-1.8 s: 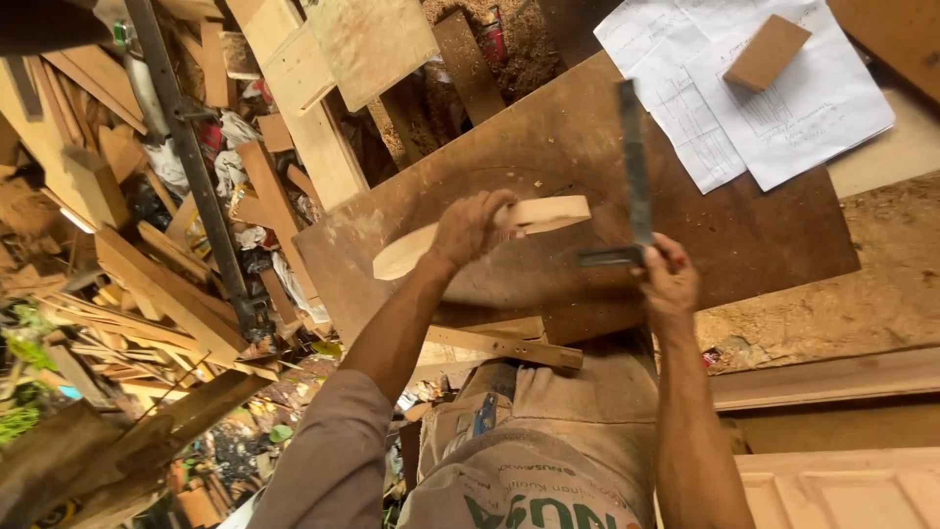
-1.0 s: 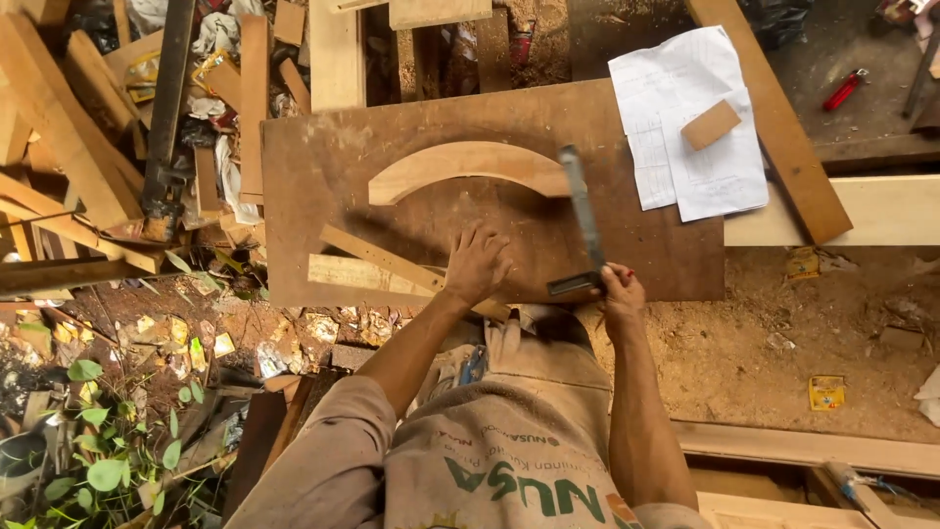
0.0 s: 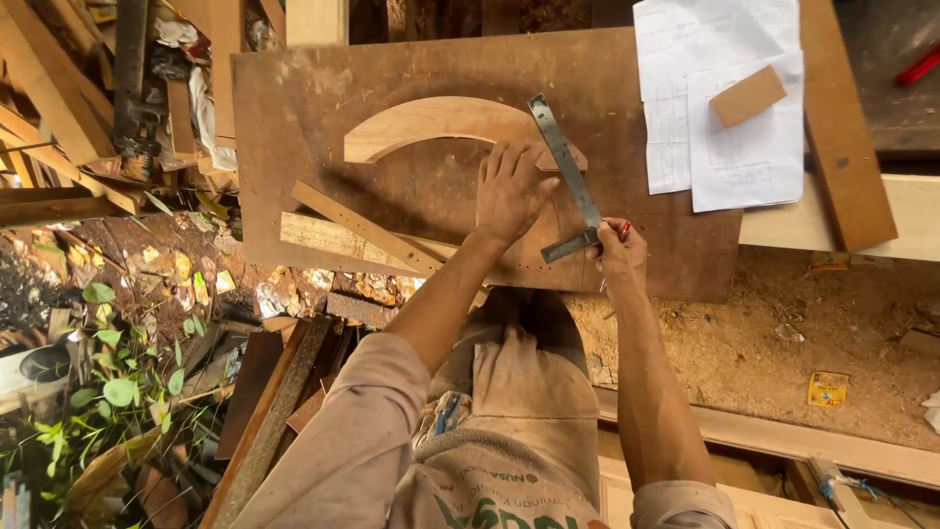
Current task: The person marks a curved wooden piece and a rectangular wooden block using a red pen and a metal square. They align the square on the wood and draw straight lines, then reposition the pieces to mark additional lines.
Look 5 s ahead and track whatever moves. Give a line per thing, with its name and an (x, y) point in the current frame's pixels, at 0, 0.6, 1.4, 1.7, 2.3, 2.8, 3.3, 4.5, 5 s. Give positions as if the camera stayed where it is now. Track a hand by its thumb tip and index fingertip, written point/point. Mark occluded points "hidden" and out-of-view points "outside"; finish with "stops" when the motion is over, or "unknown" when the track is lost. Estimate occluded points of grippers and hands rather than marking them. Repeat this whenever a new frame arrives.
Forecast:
metal try square: (570, 173) (566, 167) (565, 141) (560, 143) (560, 141) (566, 150) (574, 170) stops
red pen: (623, 234) (605, 206) (597, 172) (597, 172) (596, 161) (604, 178) (607, 208) (640, 180) (604, 161)
left hand: (555, 182)/(539, 149) (575, 158)/(554, 123) (572, 148)/(552, 120) (568, 149)/(549, 126) (567, 160)/(552, 124) (569, 152)/(556, 115) (569, 161)/(556, 127) (568, 168)/(554, 132) (567, 170)/(553, 132)
right hand: (601, 227)/(597, 224) (594, 201)/(600, 198) (583, 161)/(580, 163) (583, 164)/(578, 167) (580, 154)/(578, 155) (587, 174)/(586, 167) (594, 208)/(594, 203) (643, 158)/(627, 175) (596, 147)/(591, 145)

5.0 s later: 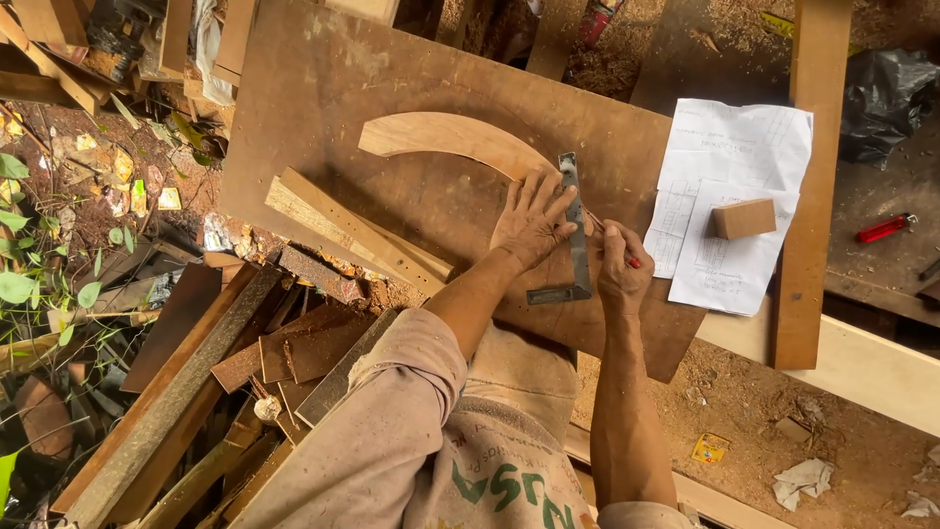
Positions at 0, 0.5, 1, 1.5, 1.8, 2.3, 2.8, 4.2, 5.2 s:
metal try square: (577, 232) (576, 232) (578, 235) (576, 233) (577, 233) (576, 235) (578, 232) (653, 268) (652, 264)
red pen: (615, 242) (611, 238) (613, 239) (615, 247) (630, 258) (609, 239) (627, 265) hidden (675, 343)
left hand: (575, 228)/(573, 189) (574, 229)/(573, 191) (574, 229)/(573, 191) (575, 228)/(573, 190) (575, 229)/(572, 191) (575, 229)/(572, 190) (574, 228)/(572, 191) (540, 269)/(529, 233) (505, 133)/(422, 160)
right hand: (612, 228)/(607, 222) (605, 224)/(601, 216) (604, 225)/(600, 221) (605, 233)/(598, 232) (615, 244)/(608, 243) (606, 227)/(599, 223) (609, 248)/(606, 261) (655, 325)/(654, 319) (649, 322)/(653, 320)

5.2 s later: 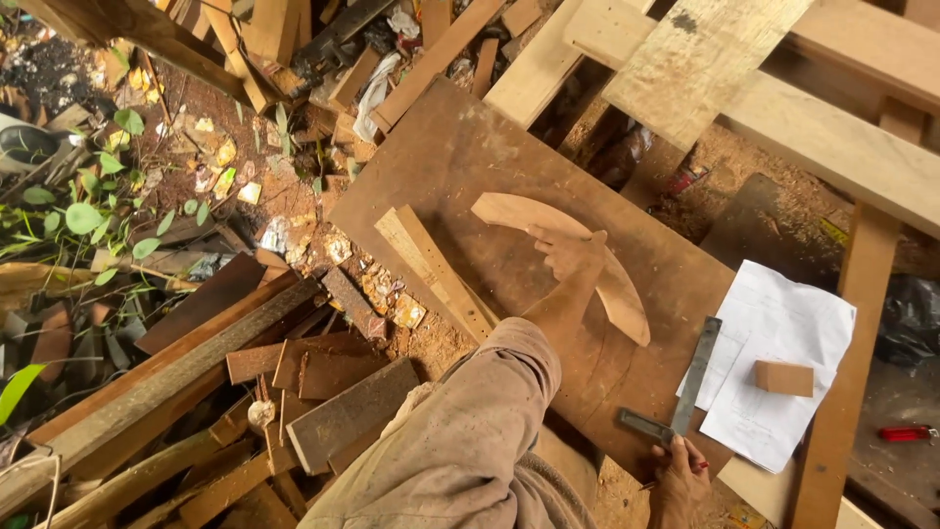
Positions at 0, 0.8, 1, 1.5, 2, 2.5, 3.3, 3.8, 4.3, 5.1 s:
curved wooden piece: (580, 242) (600, 292) (594, 267) (580, 247) (593, 243) (598, 253) stops
metal try square: (692, 385) (692, 396) (690, 394) (690, 391) (691, 358) (671, 288) (671, 291) (672, 290) (682, 279) (692, 257)
red pen: (699, 466) (695, 467) (691, 468) (690, 468) (678, 433) (658, 355) (653, 358) (653, 355) (664, 349) (705, 284)
left hand: (603, 233)/(526, 231) (636, 297)/(629, 272) (604, 288)/(629, 277) (589, 280)/(614, 243) (609, 267)/(620, 230) (672, 275)/(690, 246) (678, 277)/(692, 248) (679, 277)/(693, 248) (683, 278)/(700, 246) (693, 259)/(706, 235)
right hand: (679, 438)/(681, 437) (677, 442)/(682, 443) (677, 442)/(679, 441) (678, 440)/(680, 442) (664, 405)/(666, 407) (653, 331)/(652, 332) (654, 331)/(652, 335) (655, 330)/(652, 333) (659, 325)/(657, 327) (694, 268)/(687, 272)

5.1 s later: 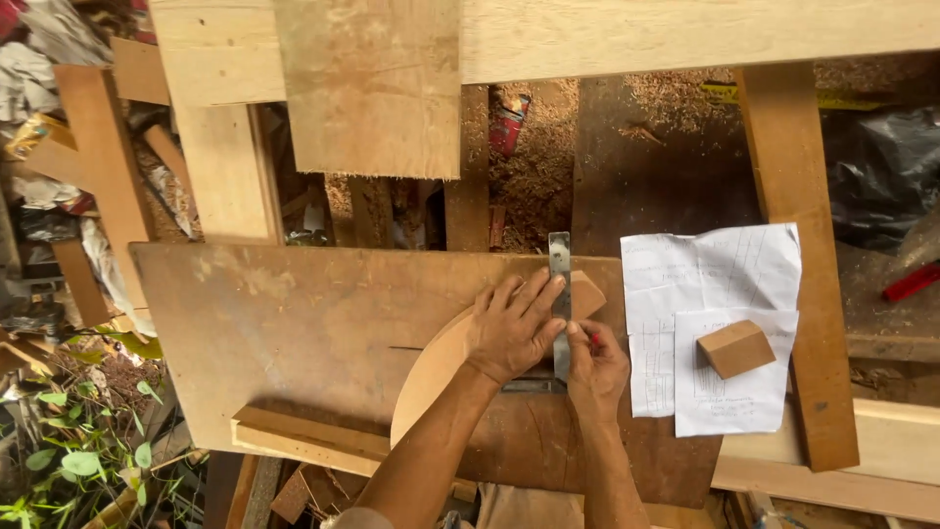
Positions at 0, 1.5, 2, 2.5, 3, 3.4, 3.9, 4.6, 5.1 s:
red pen: (595, 342) (600, 344) (600, 345) (598, 346) (598, 347) (602, 347) (602, 347) (603, 344) (603, 360)
right hand: (572, 328)/(568, 331) (574, 329)/(574, 332) (572, 329)/(573, 332) (574, 330)/(574, 333) (574, 331)/(571, 334) (577, 331)/(576, 334) (577, 331)/(577, 333) (577, 329)/(576, 332) (582, 346)/(582, 342)

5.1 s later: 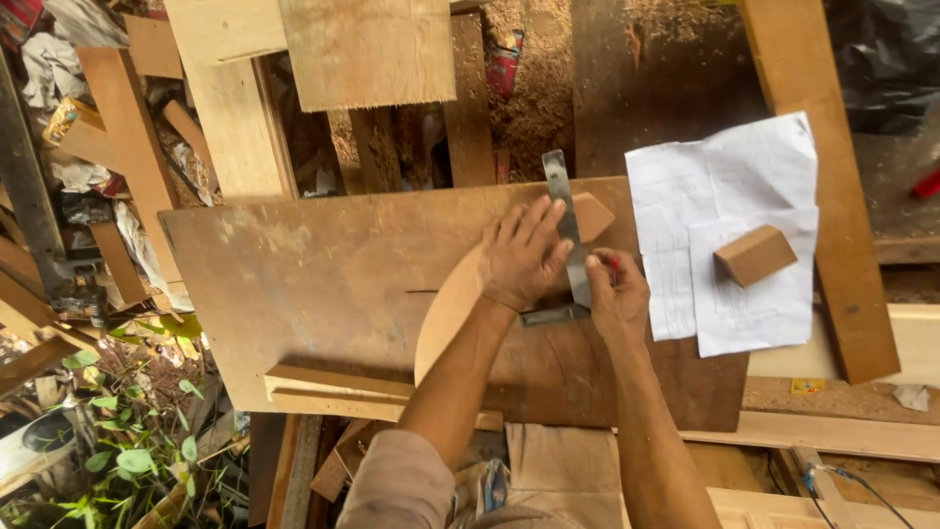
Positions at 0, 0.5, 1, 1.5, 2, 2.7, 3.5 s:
red pen: (613, 269) (619, 341) (614, 336) (610, 332) (609, 329) (644, 334) (613, 249)
right hand: (590, 257)/(591, 256) (599, 336)/(599, 328) (598, 332)/(594, 331) (594, 329)/(592, 326) (595, 325)/(590, 326) (626, 323)/(621, 316) (597, 241)/(600, 227)

